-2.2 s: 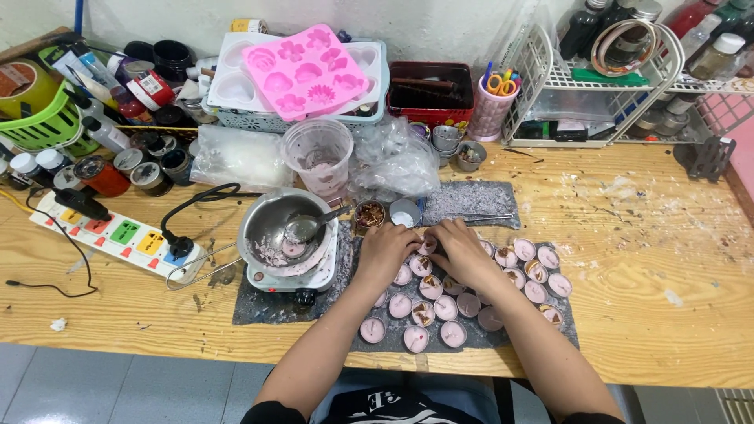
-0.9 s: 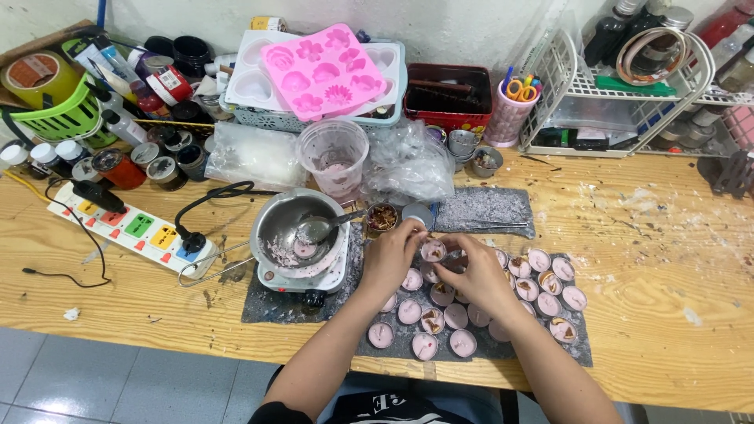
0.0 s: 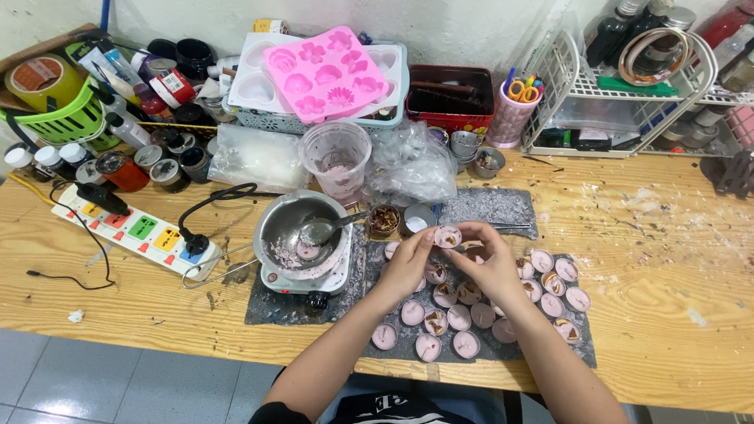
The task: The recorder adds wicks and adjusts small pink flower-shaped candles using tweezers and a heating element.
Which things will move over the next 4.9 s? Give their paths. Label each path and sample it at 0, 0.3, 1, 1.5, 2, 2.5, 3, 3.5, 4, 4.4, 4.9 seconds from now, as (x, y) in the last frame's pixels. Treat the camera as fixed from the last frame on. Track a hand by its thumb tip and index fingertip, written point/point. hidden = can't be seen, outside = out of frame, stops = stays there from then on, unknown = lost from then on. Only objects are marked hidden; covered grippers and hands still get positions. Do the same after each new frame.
pink tealight candle with dried petals: (448, 237) (446, 235) (443, 235) (447, 239) (420, 229) (414, 234) (414, 235) (412, 243) stops
thin wooden stick: hidden hidden hidden hidden hidden hidden (495, 218) (445, 243) (496, 210) hidden hidden
left hand: (432, 236)/(441, 231) (430, 235)/(443, 230) (436, 241)/(443, 220) (440, 245)/(447, 224) (406, 229)/(423, 216) (391, 224)/(421, 233) (393, 224)/(422, 235) (397, 230)/(423, 238) stops
right hand: (449, 253)/(456, 229) (450, 256)/(450, 227) (457, 244)/(456, 233) (460, 247)/(460, 239) (497, 238)/(498, 225) (502, 225)/(501, 221) (502, 225)/(499, 218) (458, 257)/(454, 238) (503, 205)/(494, 213) (470, 214)/(480, 197) (473, 215)/(482, 198)

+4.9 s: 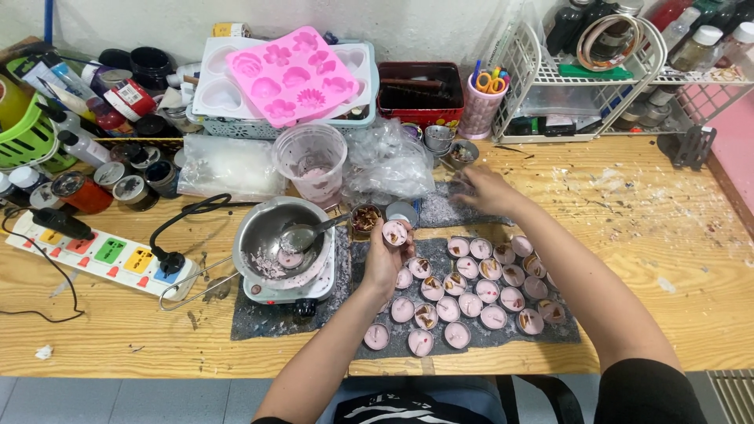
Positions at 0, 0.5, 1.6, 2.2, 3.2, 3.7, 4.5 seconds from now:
metal tweezers: hidden (478, 211) (484, 223) (401, 201) (435, 224) (426, 232) (421, 235)
right hand: (453, 203)/(460, 186) (478, 220)/(481, 208) (479, 234)/(494, 226) (419, 232)/(417, 202) (444, 220)/(451, 230) (434, 246)/(428, 228) (427, 243)/(431, 236)

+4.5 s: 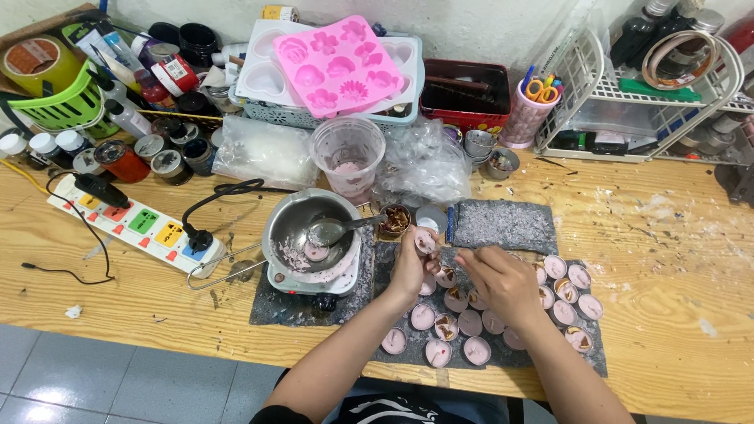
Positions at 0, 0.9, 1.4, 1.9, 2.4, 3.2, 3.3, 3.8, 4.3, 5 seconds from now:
pink tealight candle with dried petals: (425, 241) (434, 251) (436, 249) (457, 247) (470, 254) (462, 263) (461, 264) (455, 266) stops
metal tweezers: (452, 250) (413, 210) (442, 199) (471, 236) (472, 243) (464, 250) (465, 252) (468, 259) (463, 280) (455, 311)
plain pink tealight candle: (437, 352) (437, 352) (437, 352) (437, 352) (437, 352) (437, 352) (437, 352) (437, 352) (437, 352) (427, 337)
left hand: (411, 229)/(434, 241) (425, 236)/(444, 254) (424, 235)/(447, 249) (449, 237)/(452, 229) (438, 243)/(435, 231) (414, 305)/(408, 277) (419, 303)/(416, 272) (428, 301)/(432, 270) (419, 343)/(434, 283) (439, 353)/(436, 290)
right hand: (458, 260)/(463, 253) (424, 218)/(427, 213) (441, 210)/(453, 202) (457, 263)/(458, 229) (467, 269)/(476, 241) (470, 271)/(464, 245) (469, 274)/(462, 246) (473, 272)/(467, 254) (461, 375)/(465, 328) (451, 355)/(466, 323)

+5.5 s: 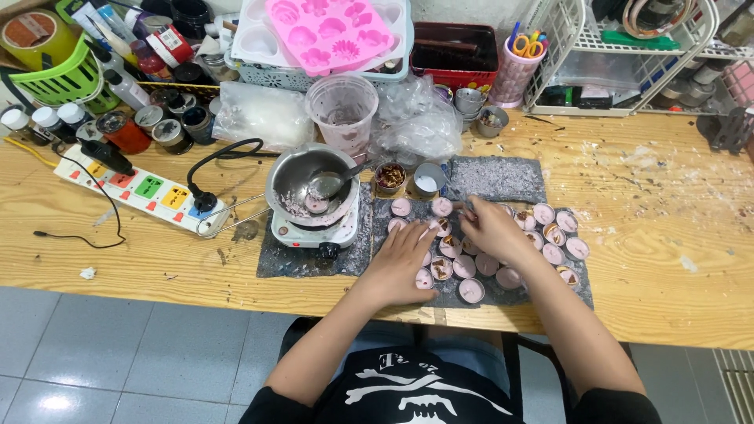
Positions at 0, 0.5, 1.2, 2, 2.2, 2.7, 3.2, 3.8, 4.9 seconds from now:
pink tealight candle with dried petals: (442, 206) (423, 207) stops
metal tweezers: (464, 210) (443, 194) (458, 221) (485, 215) (476, 219) (473, 222) (465, 201) (497, 188) (474, 226)
plain pink tealight candle: (471, 290) (471, 290) (471, 290) (471, 290) (471, 290) (471, 290) (471, 290) (471, 289) (462, 277)
pink tealight candle with brown petals: (441, 267) (441, 267) (441, 267) (441, 277) (442, 278) (444, 281) (445, 284) hidden hidden
left hand: (433, 295)/(432, 227) (425, 238)/(418, 199) (435, 239)/(439, 218) (446, 297)/(458, 240) (447, 294)/(459, 241) (455, 287)/(456, 219) (457, 286)/(451, 207) (483, 317)/(483, 239) (467, 293)/(466, 230)
right hand: (461, 221)/(473, 219) (447, 217)/(448, 210) (462, 248)/(473, 240) (483, 242)/(487, 225) (475, 253)/(480, 229) (468, 247)/(478, 226) (453, 223)/(475, 213) (485, 207)/(508, 202) (470, 255)/(480, 242)

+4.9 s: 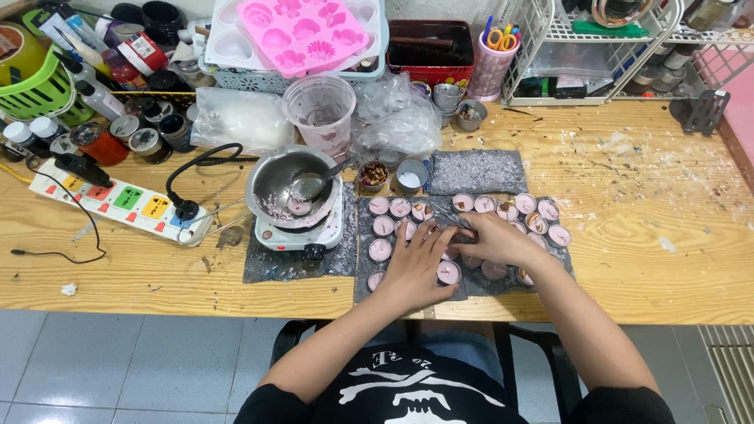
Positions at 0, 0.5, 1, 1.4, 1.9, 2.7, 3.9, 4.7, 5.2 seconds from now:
metal tweezers: (457, 221) (482, 201) (473, 204) (478, 185) (461, 188) (502, 218) (501, 250) (501, 212) (506, 193)
plain pink tealight candle: (494, 269) (494, 269) (494, 269) (494, 269) (494, 269) (494, 269) (498, 267) (478, 271) (478, 271)
left hand: (454, 288)/(449, 225) (456, 292)/(450, 228) (456, 291)/(453, 229) (460, 290)/(447, 225) (459, 270)/(441, 211) (472, 270)/(479, 232) (453, 231)/(443, 190) (443, 232)/(435, 193) (442, 233)/(435, 193)
right hand: (454, 250)/(463, 236) (468, 226)/(476, 217) (468, 233)/(481, 210) (462, 209)/(475, 203) (449, 216)/(471, 201) (499, 244)/(503, 231) (496, 283)/(508, 250) (493, 237)/(510, 219) (482, 218)/(502, 205)

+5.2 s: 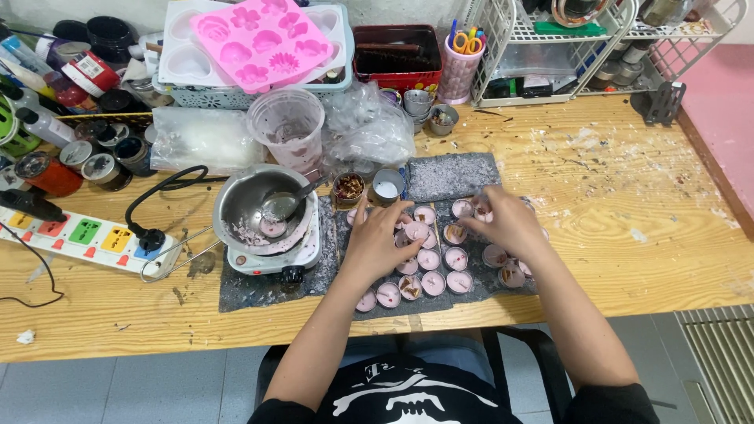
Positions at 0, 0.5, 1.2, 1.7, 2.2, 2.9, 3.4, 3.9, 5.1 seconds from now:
metal tweezers: (481, 198) (454, 196) (498, 240) (486, 256) (496, 218) (502, 202) (522, 180) (527, 185) (528, 227)
pink tealight candle with orange petals: (511, 276) (511, 276) (493, 275) (481, 275) stops
left hand: (421, 243)/(410, 203) (421, 246)/(410, 204) (428, 247)/(420, 209) (440, 246)/(431, 207) (475, 262)/(480, 221) (459, 205)/(467, 190) (465, 201)/(470, 184) (487, 210)/(494, 189) (488, 213)/(496, 190)
right hand: (459, 224)/(478, 210) (441, 221)/(464, 207) (492, 269)/(508, 244) (478, 294)/(491, 262) (490, 242)/(506, 227) (495, 218)/(508, 214) (511, 203)/(507, 197) (521, 205)/(531, 206) (522, 242)/(522, 238)

